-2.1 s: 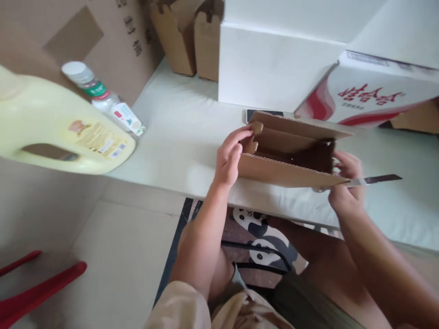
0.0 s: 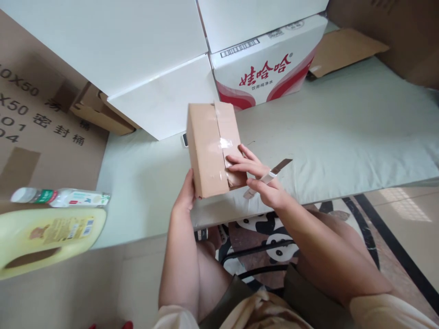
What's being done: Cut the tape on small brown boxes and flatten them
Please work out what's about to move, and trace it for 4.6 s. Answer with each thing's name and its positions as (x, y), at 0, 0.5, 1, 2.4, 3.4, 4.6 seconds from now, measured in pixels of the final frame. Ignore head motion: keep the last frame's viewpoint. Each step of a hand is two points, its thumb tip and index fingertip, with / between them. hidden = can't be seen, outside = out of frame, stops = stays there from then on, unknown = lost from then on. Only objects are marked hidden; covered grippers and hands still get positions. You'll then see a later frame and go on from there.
small brown cardboard box: (215, 149) (222, 156) (221, 156) (222, 156) stops
right hand: (243, 181)/(227, 171) (248, 175)/(235, 177) (249, 173)/(239, 177) (250, 171)/(241, 177) (249, 173)/(243, 177) (249, 173)/(246, 178)

